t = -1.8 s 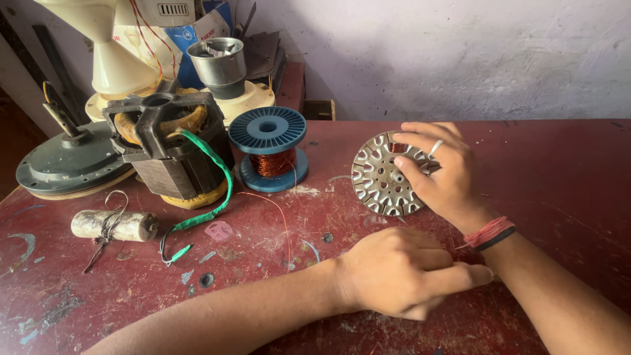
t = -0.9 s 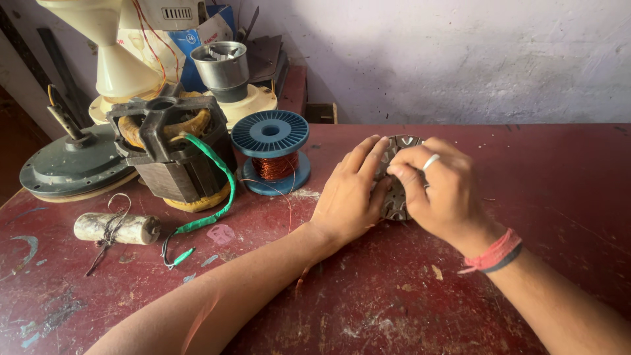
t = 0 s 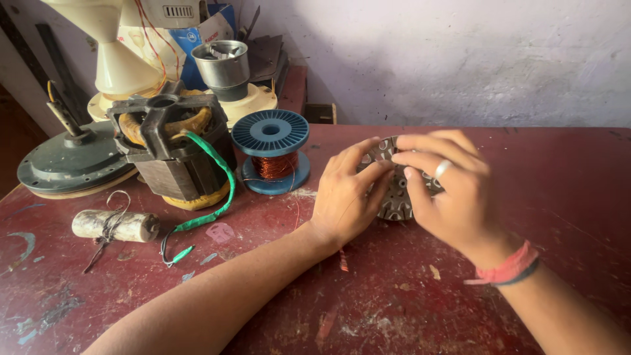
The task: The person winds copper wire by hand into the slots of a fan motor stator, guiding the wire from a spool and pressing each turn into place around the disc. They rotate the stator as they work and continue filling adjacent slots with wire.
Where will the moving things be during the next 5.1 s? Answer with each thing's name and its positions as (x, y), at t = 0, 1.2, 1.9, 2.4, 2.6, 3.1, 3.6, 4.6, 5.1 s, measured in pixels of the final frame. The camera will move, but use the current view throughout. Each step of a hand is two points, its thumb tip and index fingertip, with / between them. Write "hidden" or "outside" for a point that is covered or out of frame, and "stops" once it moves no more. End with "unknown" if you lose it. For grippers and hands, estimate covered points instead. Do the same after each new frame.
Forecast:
thin copper wire strand: (343, 258) (366, 253) (380, 266) (388, 236) (334, 283) (374, 231) (369, 264) (383, 249) (371, 248)
left hand: (387, 179)/(389, 165) (383, 197)/(406, 159) (386, 201)/(408, 169) (390, 191)/(399, 154) (386, 174)/(372, 132) (386, 173)/(396, 145) (406, 199)/(417, 181) (405, 200)/(419, 180) (399, 187)/(411, 163)
right hand: (407, 167)/(396, 157) (425, 148)/(415, 146) (423, 149)/(421, 135) (410, 155)/(410, 132) (410, 157)/(408, 135) (410, 157)/(407, 144) (411, 161)/(406, 150) (417, 157)/(408, 136) (417, 158)/(406, 138)

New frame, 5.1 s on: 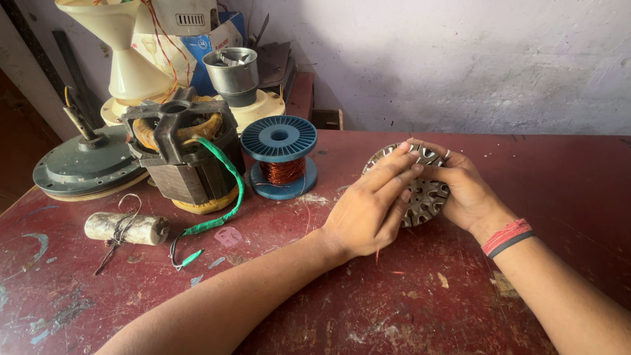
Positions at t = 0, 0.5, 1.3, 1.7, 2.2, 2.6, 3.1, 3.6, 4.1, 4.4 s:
thin copper wire strand: (378, 254) (370, 242) (379, 265) (386, 286) (397, 284) (399, 287) (403, 291) (396, 295) (410, 284) (378, 241)
left hand: (406, 193)/(418, 169) (396, 184)/(404, 153) (404, 211)/(405, 207) (418, 234)/(419, 227) (407, 238)/(432, 224) (409, 244)/(430, 227) (414, 246)/(436, 227) (416, 251)/(439, 231) (409, 248)/(450, 220) (366, 162)/(360, 127)
right hand: (424, 164)/(413, 144) (420, 166)/(410, 146) (417, 169)/(410, 163) (415, 172)/(411, 164) (413, 171)/(408, 164) (414, 168)/(411, 164) (417, 163)/(413, 162) (410, 165)/(408, 161) (401, 173)/(401, 162) (406, 166)/(405, 163)

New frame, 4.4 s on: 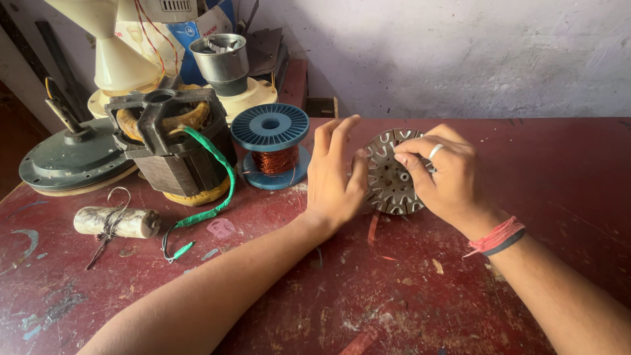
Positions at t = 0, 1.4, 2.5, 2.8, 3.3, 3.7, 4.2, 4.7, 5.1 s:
thin copper wire strand: (374, 229) (321, 296) (361, 217) (357, 264) (335, 250) (315, 163) (303, 247) (286, 244) (301, 235)
left hand: (361, 149)/(354, 113) (374, 157)/(376, 127) (377, 156)/(377, 129) (376, 157)/(375, 129) (376, 170)/(383, 137) (381, 184)/(403, 150) (384, 190)/(406, 155) (385, 189)/(406, 152) (386, 171)/(380, 128)
right hand: (401, 153)/(400, 150) (395, 163)/(390, 152) (368, 217)/(367, 214) (394, 186)/(381, 187) (404, 163)/(394, 154) (414, 156)/(411, 152) (430, 132)/(440, 129) (411, 145)/(413, 121) (407, 149)/(413, 119)

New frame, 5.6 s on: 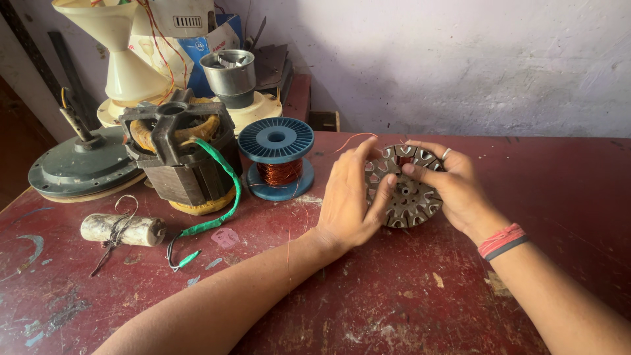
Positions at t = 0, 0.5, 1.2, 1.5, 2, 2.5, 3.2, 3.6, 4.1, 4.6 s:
thin copper wire strand: (290, 232) (306, 202) (334, 152) (347, 126) (349, 132) (350, 155) (287, 255) (309, 260) (328, 274) (362, 338)
left hand: (393, 179)/(373, 135) (409, 204)/(398, 140) (399, 204)/(411, 167) (394, 189)/(384, 136) (383, 180)/(389, 150) (388, 190)/(399, 171) (399, 227)/(425, 212) (405, 257)/(439, 242) (412, 281)/(435, 263) (422, 328)/(447, 306)
right hand: (408, 168)/(406, 146) (410, 170)/(406, 152) (411, 171)/(406, 163) (405, 176)/(401, 168) (404, 175)/(398, 164) (408, 167)/(400, 164) stops

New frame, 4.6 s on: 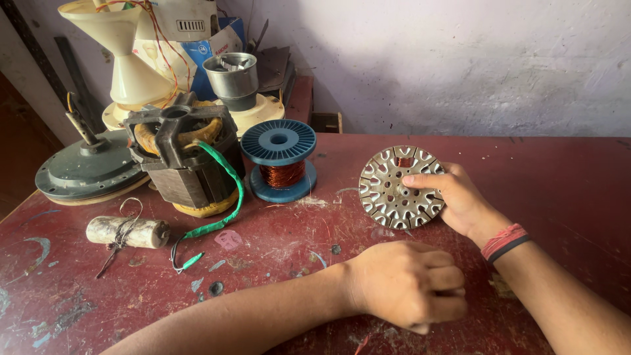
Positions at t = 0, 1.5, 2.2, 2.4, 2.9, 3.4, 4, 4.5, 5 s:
thin copper wire strand: (365, 340) (424, 248) (416, 224) (416, 223) (407, 201) (426, 167) (400, 175) (410, 170) (414, 168)
left hand: (426, 330)/(451, 308) (389, 190)/(392, 154) (389, 191)/(393, 158) (387, 192)/(392, 159) (384, 197)/(392, 159) (391, 194)/(397, 168) (395, 195)/(395, 183) (406, 214)/(397, 220) (406, 187)/(411, 163)
right hand: (408, 181)/(402, 170) (414, 198)/(407, 206) (411, 200)/(413, 206) (409, 200)/(414, 207) (412, 197)/(412, 209) (434, 164)/(430, 171) (411, 182)/(403, 169) (415, 175)/(417, 172) (423, 169)/(421, 170)

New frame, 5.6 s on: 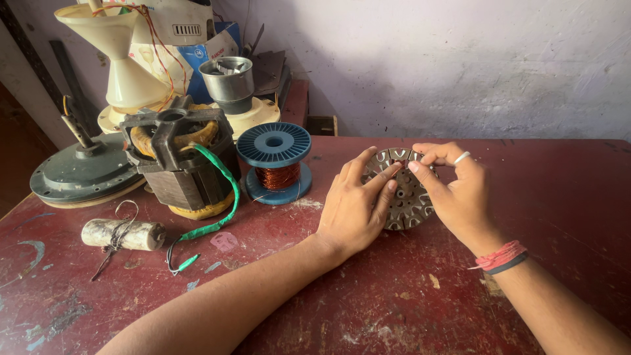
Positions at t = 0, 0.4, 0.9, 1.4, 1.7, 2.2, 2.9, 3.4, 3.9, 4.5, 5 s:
thin copper wire strand: (406, 165) (391, 227) (370, 310) (370, 310) (367, 304) (368, 308) (367, 325) (364, 333) (371, 323) (379, 312) (382, 311)
left hand: (395, 186)/(398, 164) (389, 182)/(385, 175) (390, 182)/(381, 186) (393, 185)/(382, 189) (394, 188)/(383, 191) (397, 197)/(386, 197) (418, 225)/(411, 219) (424, 231)/(415, 226) (430, 242)/(420, 239) (437, 253)/(432, 246) (440, 256)/(434, 246)
right hand: (413, 165)/(421, 161) (407, 167)/(407, 145) (406, 170)/(405, 144) (420, 155)/(403, 151) (420, 153)/(402, 160) (417, 158)/(399, 163) (415, 166)/(402, 170) (415, 165)/(403, 165) (413, 164)/(411, 148) (402, 168)/(423, 133) (401, 169)/(422, 133)

